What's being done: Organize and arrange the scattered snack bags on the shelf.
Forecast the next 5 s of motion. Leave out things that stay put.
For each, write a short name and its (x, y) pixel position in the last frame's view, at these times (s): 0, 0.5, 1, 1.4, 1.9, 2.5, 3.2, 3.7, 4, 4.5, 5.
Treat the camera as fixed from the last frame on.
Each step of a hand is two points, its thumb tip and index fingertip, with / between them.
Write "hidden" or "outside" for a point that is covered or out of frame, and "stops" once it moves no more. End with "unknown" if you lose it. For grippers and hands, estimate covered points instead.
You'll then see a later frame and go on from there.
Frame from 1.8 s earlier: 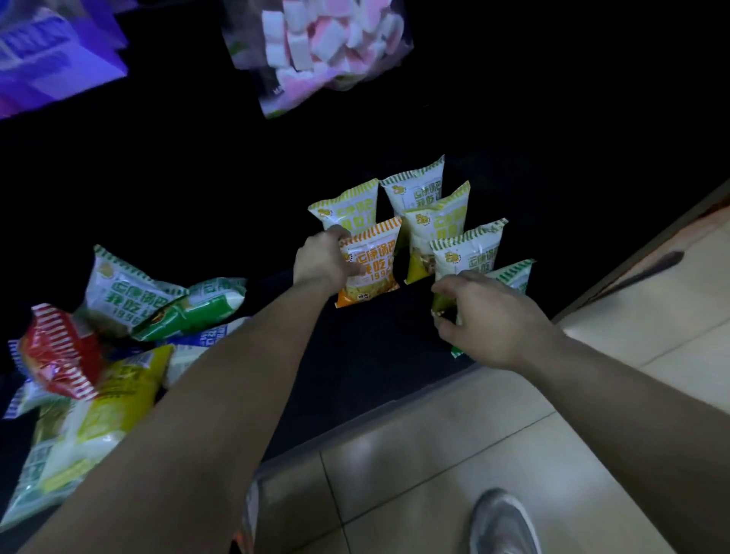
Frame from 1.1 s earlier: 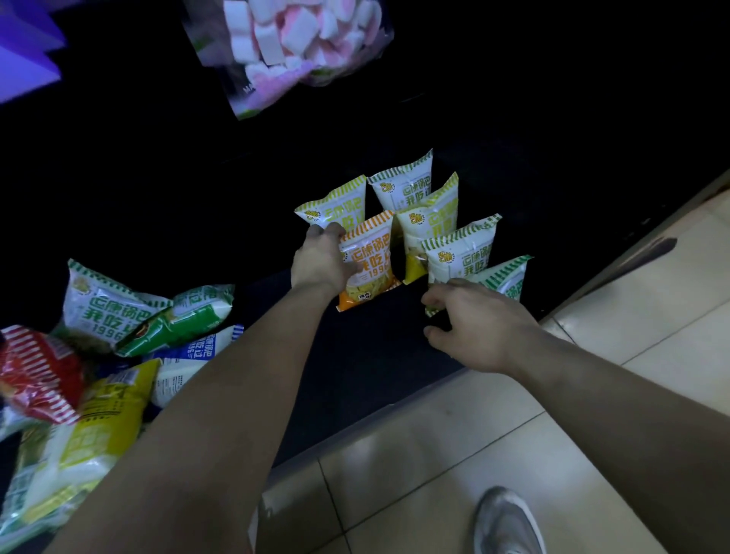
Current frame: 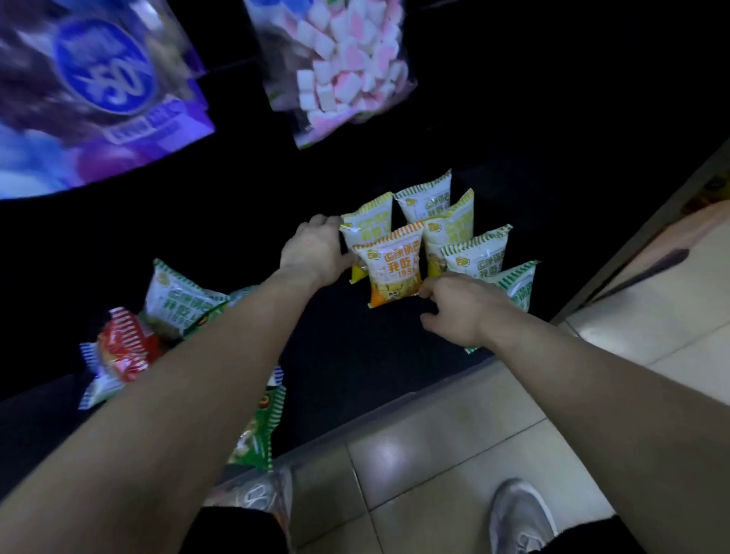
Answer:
red and white snack bag: (125, 345) (125, 345) (115, 353) (119, 347) (139, 313) (284, 341) (359, 302) (356, 320) (383, 308) (415, 299) (420, 295)
left hand: (355, 256)/(338, 219) (165, 384)/(155, 342) (90, 411)/(75, 378) (68, 423)/(54, 395) (76, 384)/(15, 336) (257, 388)/(242, 308) (317, 357)/(286, 267) (343, 339)/(322, 281) (378, 321)/(360, 272) (411, 302)/(397, 266) (413, 292)/(401, 260)
right hand: (422, 314)/(419, 290) (288, 343)/(291, 311) (121, 388)/(151, 351) (130, 363)/(148, 341) (162, 323)/(171, 283) (308, 346)/(309, 248) (384, 342)/(389, 279) (424, 321)/(431, 280) (457, 316)/(466, 286) (468, 311)/(477, 294) (466, 318)/(479, 306)

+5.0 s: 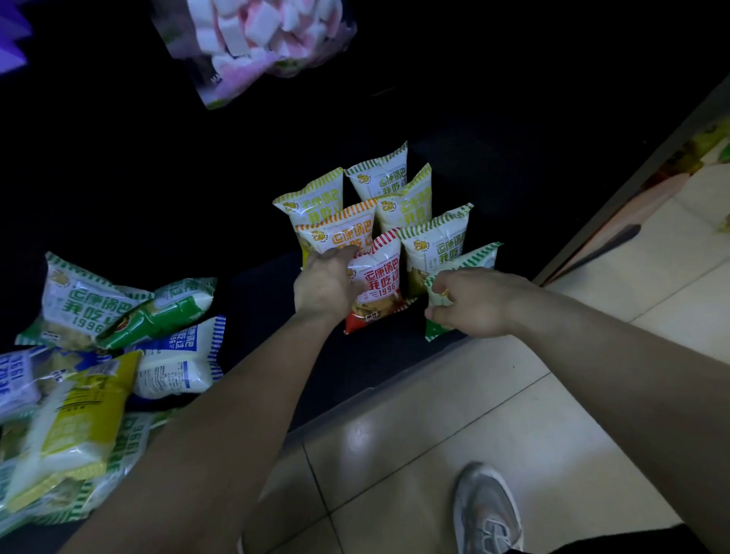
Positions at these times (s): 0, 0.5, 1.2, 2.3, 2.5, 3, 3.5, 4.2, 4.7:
yellow and white snack bag: (74, 425) (74, 425) (74, 425) (13, 397) (71, 375) (65, 375) (157, 382) (381, 336) (397, 326)
left hand: (366, 280)/(352, 244) (365, 286)/(339, 238) (54, 444)/(38, 384) outside outside outside (121, 408)/(112, 327) (382, 347)/(352, 301) (398, 329)/(370, 297)
right hand: (422, 309)/(436, 293) (412, 307)/(424, 290) (184, 364)/(208, 331) (4, 381)/(17, 349) (59, 352)/(68, 323) (51, 381)/(54, 328) (135, 388)/(129, 319) (490, 294)/(494, 249) (488, 290)/(489, 250)

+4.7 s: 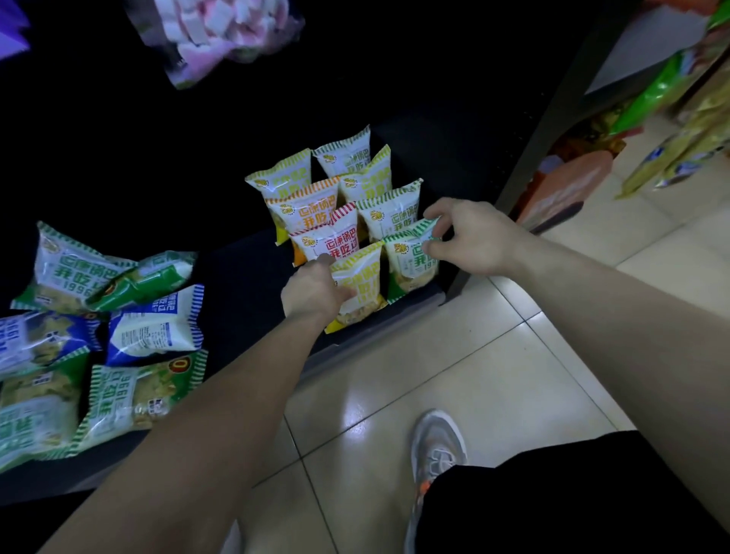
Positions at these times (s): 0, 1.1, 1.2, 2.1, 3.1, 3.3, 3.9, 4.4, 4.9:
yellow and white snack bag: (356, 287) (340, 299) stops
green and white snack bag: (139, 396) (139, 396) (139, 396) (134, 407) (110, 314) (168, 298) (224, 229) (226, 219) (213, 221)
left hand: (355, 287)/(331, 261) (127, 344)/(100, 283) (80, 368)/(48, 302) outside (104, 343)/(86, 304) (159, 318)/(122, 264) (220, 239)/(196, 205) (219, 226)/(200, 196) (174, 236)/(157, 199)
right hand: (420, 245)/(425, 213) (258, 308)/(263, 269) (210, 332)/(213, 285) (124, 415)/(144, 370) (119, 356)/(140, 280) (226, 286)/(244, 240) (287, 256)/(293, 227) (284, 258)/(287, 237) (247, 271)/(251, 246)

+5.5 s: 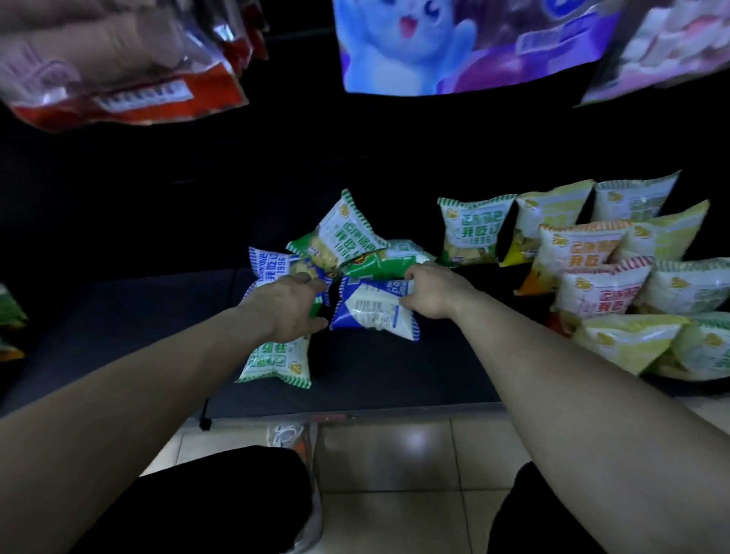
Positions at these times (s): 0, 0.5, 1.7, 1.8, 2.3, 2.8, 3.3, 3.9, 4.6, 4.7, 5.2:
blue and white snack bag: (376, 307) (374, 320) (431, 327) (434, 325) (453, 321) (463, 327) (465, 353) (479, 320) (485, 277) (486, 274) (491, 263)
left hand: (327, 320)/(325, 278) (314, 306)/(308, 274) (407, 331)/(400, 301) (416, 330)/(405, 300) (437, 342)/(430, 305) (439, 324)/(429, 263) (442, 343)/(438, 296) (459, 333)/(460, 277) (483, 275)/(476, 241) (481, 272)/(476, 240) (478, 256)/(477, 225)
right hand: (400, 299)/(410, 281) (376, 334)/(394, 298) (465, 362)/(445, 281) (473, 342)/(469, 279) (499, 287)/(516, 290) (485, 282)/(482, 267) (471, 307)/(471, 302) (494, 319)/(487, 275) (590, 309)/(601, 272) (592, 317)/(600, 277) (572, 313)/(574, 277)

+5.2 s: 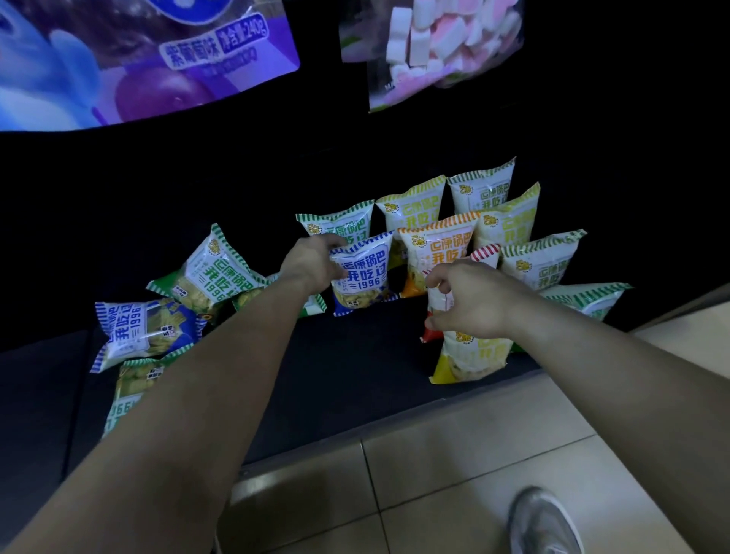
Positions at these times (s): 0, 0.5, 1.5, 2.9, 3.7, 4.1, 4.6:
blue and white snack bag: (363, 274) (361, 274) (355, 259) stops
green and white snack bag: (274, 297) (274, 297) (259, 305) (298, 391) (365, 323) (380, 320) (383, 319)
left hand: (345, 270)/(341, 238) (345, 268)/(329, 230) (175, 356)/(170, 315) (267, 383)/(268, 298) (355, 324)/(340, 281) (363, 315)/(354, 278) (365, 311)/(358, 278)
right hand: (422, 321)/(425, 281) (410, 321)/(412, 279) (274, 297)/(310, 283) (322, 367)/(298, 334) (488, 312)/(487, 253) (468, 314)/(462, 260) (461, 314)/(456, 262)

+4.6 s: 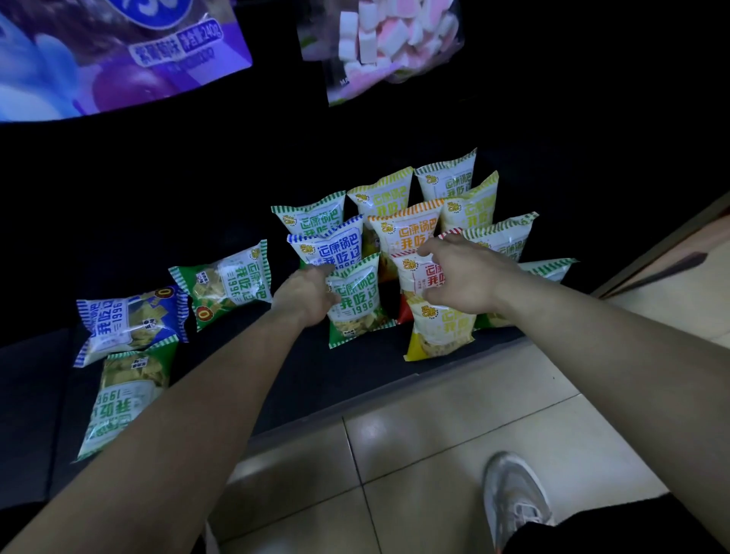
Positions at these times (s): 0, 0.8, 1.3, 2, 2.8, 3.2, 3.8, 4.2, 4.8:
green and white snack bag: (356, 300) (341, 297) (341, 297) (341, 297) (341, 297) (341, 297) (341, 297) (341, 297) hidden
green and white snack bag: (225, 283) (225, 283) (225, 283) (214, 289) (247, 347) (319, 359) (370, 350) (365, 349) (334, 368)
left hand: (339, 294)/(332, 264) (198, 322)/(187, 279) (140, 375)/(135, 336) (128, 370)/(123, 333) (223, 350)/(219, 279) (316, 355)/(302, 308) (363, 338)/(350, 302) (357, 332)/(340, 293) (114, 391)/(110, 341)
right hand: (422, 289)/(418, 243) (292, 299)/(291, 253) (231, 297)/(258, 269) (221, 294)/(240, 281) (257, 339)/(240, 298) (396, 318)/(390, 262) (474, 313)/(466, 271) (452, 309)/(446, 267) (234, 340)/(233, 297)

